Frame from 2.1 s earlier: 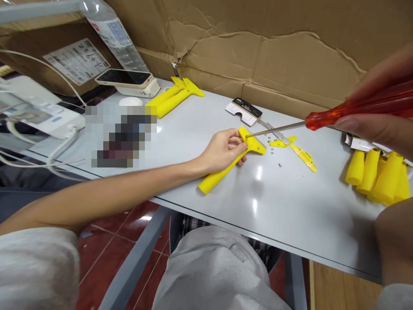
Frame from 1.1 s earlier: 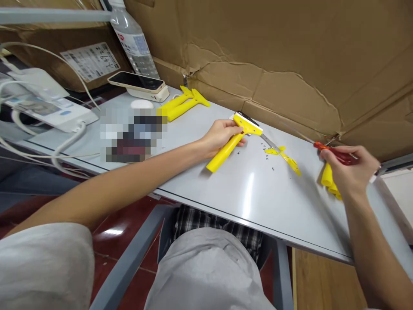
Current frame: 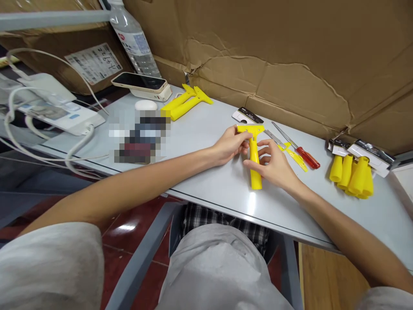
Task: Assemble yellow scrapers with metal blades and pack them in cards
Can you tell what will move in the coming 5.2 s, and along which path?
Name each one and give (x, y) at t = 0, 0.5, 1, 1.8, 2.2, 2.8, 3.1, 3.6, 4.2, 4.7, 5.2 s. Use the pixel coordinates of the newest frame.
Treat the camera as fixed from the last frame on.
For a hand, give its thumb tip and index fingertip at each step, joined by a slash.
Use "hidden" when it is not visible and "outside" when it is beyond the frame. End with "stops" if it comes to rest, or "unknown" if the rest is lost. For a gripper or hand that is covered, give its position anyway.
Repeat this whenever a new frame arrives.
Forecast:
yellow scraper with blade: (254, 152) (275, 151) (276, 150) (274, 152) (274, 153) (274, 154) (275, 153) (277, 152) (285, 148) (288, 149) (311, 145)
black and white packaging card: (248, 116) (248, 116) (248, 116) (250, 119) (253, 119) (254, 119) (258, 111) (257, 112) (279, 145) (278, 147) (289, 161)
left hand: (252, 134)/(250, 131) (233, 118)/(232, 110) (235, 117)/(228, 112) (239, 121)/(237, 107) (241, 122)/(247, 122) (240, 113)/(244, 116) (243, 102)/(243, 101) (243, 115)/(244, 107) (270, 152)/(260, 144) (266, 143)/(265, 132) (273, 165)/(269, 166)
right hand: (246, 162)/(256, 148) (274, 153)/(270, 143) (275, 151)/(271, 142) (274, 153)/(271, 143) (274, 153)/(270, 143) (273, 153)/(270, 143) (274, 153)/(269, 143) (277, 151)/(274, 141) (285, 144)/(283, 138) (280, 150)/(283, 137) (314, 131)/(306, 139)

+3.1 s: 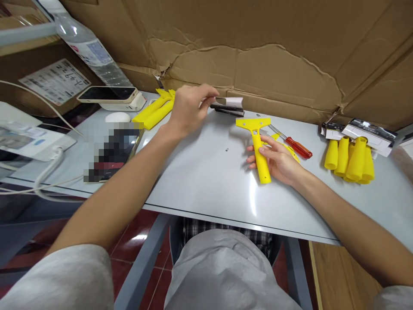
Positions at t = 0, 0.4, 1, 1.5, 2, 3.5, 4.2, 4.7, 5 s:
yellow scraper with blade: (259, 149) (261, 147) (271, 141) (273, 142) (298, 134) (262, 133) (259, 163) (258, 171) (262, 170)
black and white packaging card: (228, 105) (229, 107) (256, 141) (255, 143) (265, 158) (258, 138) (276, 129) (257, 135) (249, 140)
left hand: (216, 98)/(217, 97) (221, 112)/(220, 103) (253, 148)/(242, 141) (247, 139)/(245, 127) (255, 163)/(252, 164) (261, 142)/(250, 132) (265, 156)/(263, 151) (254, 134)/(245, 138) (243, 139)/(230, 147)
right hand: (257, 149)/(253, 138) (259, 146)/(258, 135) (268, 137)/(268, 131) (263, 145)/(268, 130) (297, 117)/(292, 127) (277, 153)/(260, 129) (275, 134)/(282, 126) (255, 155)/(262, 139) (254, 153)/(254, 145)

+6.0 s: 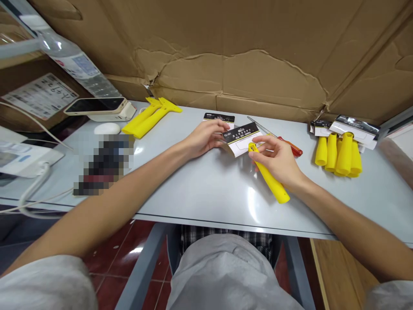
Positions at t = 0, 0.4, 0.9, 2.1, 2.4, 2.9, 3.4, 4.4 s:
yellow scraper with blade: (263, 168) (257, 178) (262, 169) (261, 169) (247, 184) (241, 189) (236, 178) (228, 178)
black and white packaging card: (243, 139) (237, 150) (247, 134) (245, 135) (231, 153) (230, 157) (231, 150) (232, 151)
left hand: (230, 130)/(229, 131) (232, 159)/(238, 144) (236, 133)/(239, 134) (237, 134)/(237, 128) (225, 155)/(229, 147) (222, 154)/(227, 152) (223, 145)/(228, 145) (211, 151)/(212, 147)
right hand: (244, 155)/(250, 144) (240, 166)/(242, 154) (249, 154)/(255, 140) (246, 155)/(250, 142) (235, 177)/(233, 159) (233, 181)/(238, 180) (244, 172)/(236, 158) (246, 183)/(244, 166)

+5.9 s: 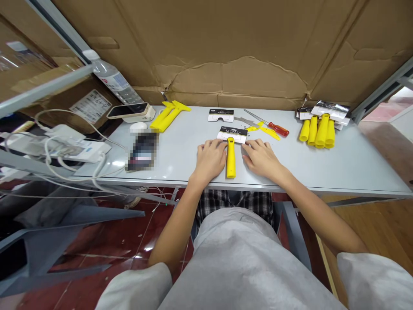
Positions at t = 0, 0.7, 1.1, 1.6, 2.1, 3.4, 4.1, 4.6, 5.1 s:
yellow scraper with blade: (231, 155) (231, 155) (230, 152) (281, 135) (316, 133) (311, 130) stops
black and white packaging card: (232, 134) (232, 134) (228, 129) (274, 110) (324, 110) (314, 111) stops
yellow scraper body: (172, 115) (172, 115) (172, 115) (172, 115) (172, 115) (172, 115) (177, 113) (185, 117) (192, 121)
yellow scraper body: (163, 115) (163, 115) (163, 115) (163, 115) (163, 115) (163, 115) (163, 112) (173, 115) (184, 119)
left hand: (224, 151)/(228, 144) (224, 154)/(226, 145) (215, 148)/(217, 144) (216, 151)/(218, 149) (216, 152)/(217, 151) (206, 117)/(204, 113) (190, 108)/(174, 121) unknown
right hand: (245, 155)/(244, 150) (243, 155)/(245, 147) (224, 140)/(229, 136) (276, 123)/(279, 118) (310, 120)/(317, 115) (269, 120)/(270, 123) (266, 126)/(266, 127) stops

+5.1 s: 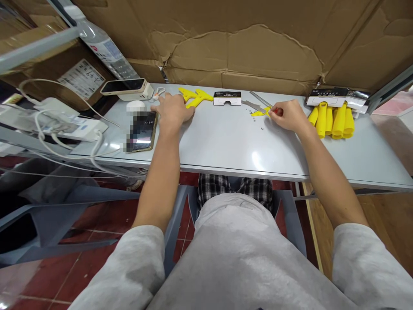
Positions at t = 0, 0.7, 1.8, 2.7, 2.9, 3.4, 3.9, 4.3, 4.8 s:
red-handled screwdriver: (274, 109) (275, 109) (275, 107) (277, 107) (276, 107) (268, 102) stops
black and white packaging card: (227, 98) (227, 98) (227, 98) (227, 98) (227, 98) (227, 98) (232, 102) (237, 102) (227, 96)
yellow scraper body: (194, 102) (207, 113) (214, 99) (200, 86) (204, 80) (246, 125) (248, 130) (248, 132) (248, 136)
yellow scraper body: (185, 98) (191, 121) (191, 114) stops
left hand: (206, 103)/(192, 117) (210, 100)/(197, 111) (224, 99)/(219, 105) (208, 85)/(196, 84) (214, 82)/(203, 86) (252, 118)/(243, 127) (227, 114)/(227, 115) (232, 115)/(233, 113) (233, 109)/(234, 101)
right hand: (272, 114)/(271, 115) (271, 112)/(271, 114) (275, 112)/(274, 110) (275, 108)/(276, 105) (271, 106)/(273, 105) (253, 109)/(257, 112) (255, 115)/(256, 109) (252, 117)/(254, 112) (250, 119)/(252, 114)

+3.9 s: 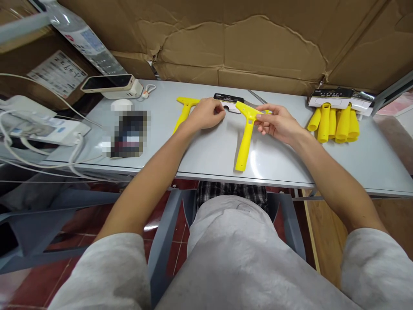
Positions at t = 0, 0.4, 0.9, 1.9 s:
black and white packaging card: (229, 102) (234, 103) (223, 96) (222, 94)
yellow scraper body: (247, 136) (246, 139) (244, 143) (238, 137)
left hand: (224, 115)/(223, 116) (229, 116)/(230, 114) (229, 109)/(231, 101) (248, 108)/(244, 117)

